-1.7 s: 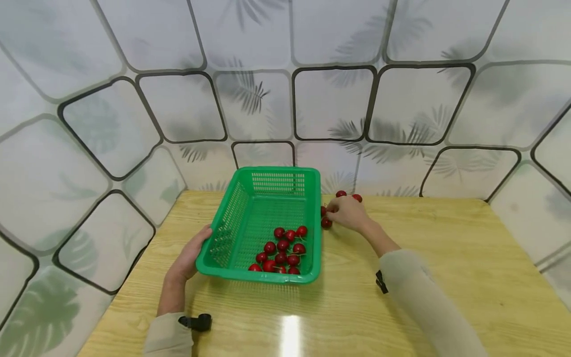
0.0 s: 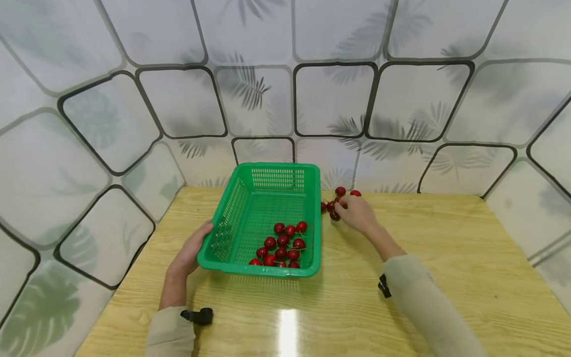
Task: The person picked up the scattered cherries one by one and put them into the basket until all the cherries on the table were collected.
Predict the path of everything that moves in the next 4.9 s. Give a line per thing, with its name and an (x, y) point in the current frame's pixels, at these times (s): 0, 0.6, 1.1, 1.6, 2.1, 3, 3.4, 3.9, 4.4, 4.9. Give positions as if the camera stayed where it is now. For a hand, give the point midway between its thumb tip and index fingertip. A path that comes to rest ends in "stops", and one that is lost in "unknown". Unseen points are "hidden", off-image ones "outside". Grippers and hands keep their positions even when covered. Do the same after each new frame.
dark red cherry: (335, 214) (334, 197) (308, 197) (272, 230) (260, 246) (259, 245) (253, 248) (256, 247) (251, 249) (251, 249)
right hand: (341, 210) (342, 192) (318, 194) (279, 225) (270, 243) (273, 252) (274, 249) (274, 249) (270, 247) (283, 209)

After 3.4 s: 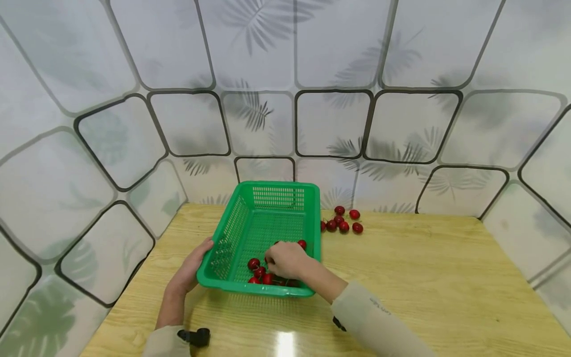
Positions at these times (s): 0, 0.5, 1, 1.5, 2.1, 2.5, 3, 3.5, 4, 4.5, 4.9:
dark red cherry: (358, 228) (358, 228) (358, 228) (358, 228) (358, 228) (358, 228) (358, 228) (357, 228) (358, 229) (357, 221) (348, 206)
right hand: (274, 265) (274, 265) (270, 263) (283, 224) (367, 211) (363, 221) (360, 220) (362, 226) (368, 229) (371, 229) (361, 216)

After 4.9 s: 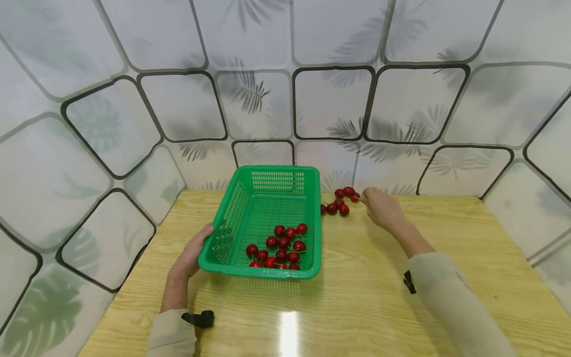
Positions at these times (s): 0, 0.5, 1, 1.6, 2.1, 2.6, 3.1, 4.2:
dark red cherry: (349, 191) (308, 195) (262, 218) (250, 232) (256, 242) stops
right hand: (362, 200) (324, 202) (282, 223) (267, 233) (274, 238) (275, 240) (274, 238) (266, 219)

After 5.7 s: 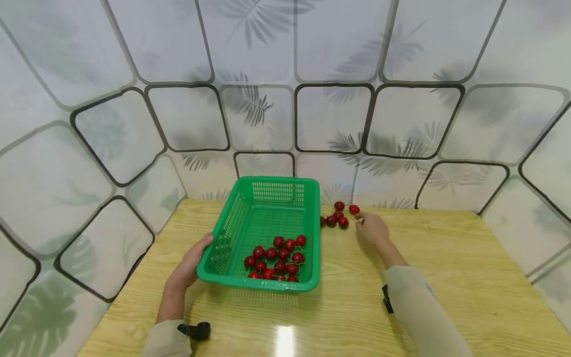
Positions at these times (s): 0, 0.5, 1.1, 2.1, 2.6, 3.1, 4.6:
dark red cherry: (344, 222) (344, 222) (343, 226) (335, 201) (308, 194) (268, 214) (240, 263)
right hand: (356, 219) (349, 214) (353, 222) (350, 209) (321, 209) (278, 237) (251, 270)

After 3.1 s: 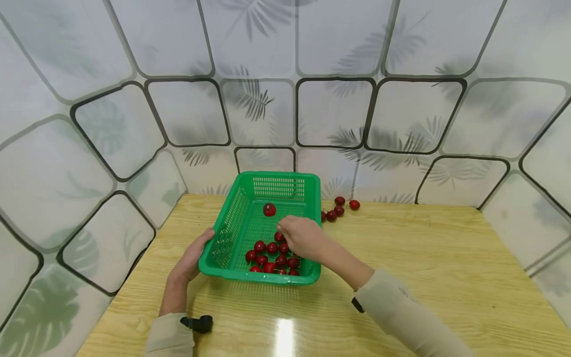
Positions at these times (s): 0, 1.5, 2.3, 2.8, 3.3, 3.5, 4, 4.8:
dark red cherry: (269, 209) (241, 257) (244, 267) stops
right hand: (279, 231) (252, 265) (255, 270) (255, 267) (259, 267) (259, 267) (271, 215) (322, 212)

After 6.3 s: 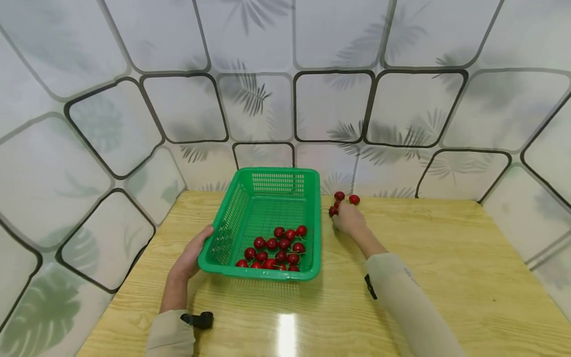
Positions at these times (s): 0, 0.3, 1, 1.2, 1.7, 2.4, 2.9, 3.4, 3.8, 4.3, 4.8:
dark red cherry: hidden hidden (344, 228) (341, 228) (341, 228) hidden hidden (333, 218) (316, 201) (257, 251) (248, 253)
right hand: (338, 217) (342, 219) (351, 225) (354, 230) (347, 216) (331, 221) (329, 223) (332, 213) (315, 194) (255, 240) (258, 249)

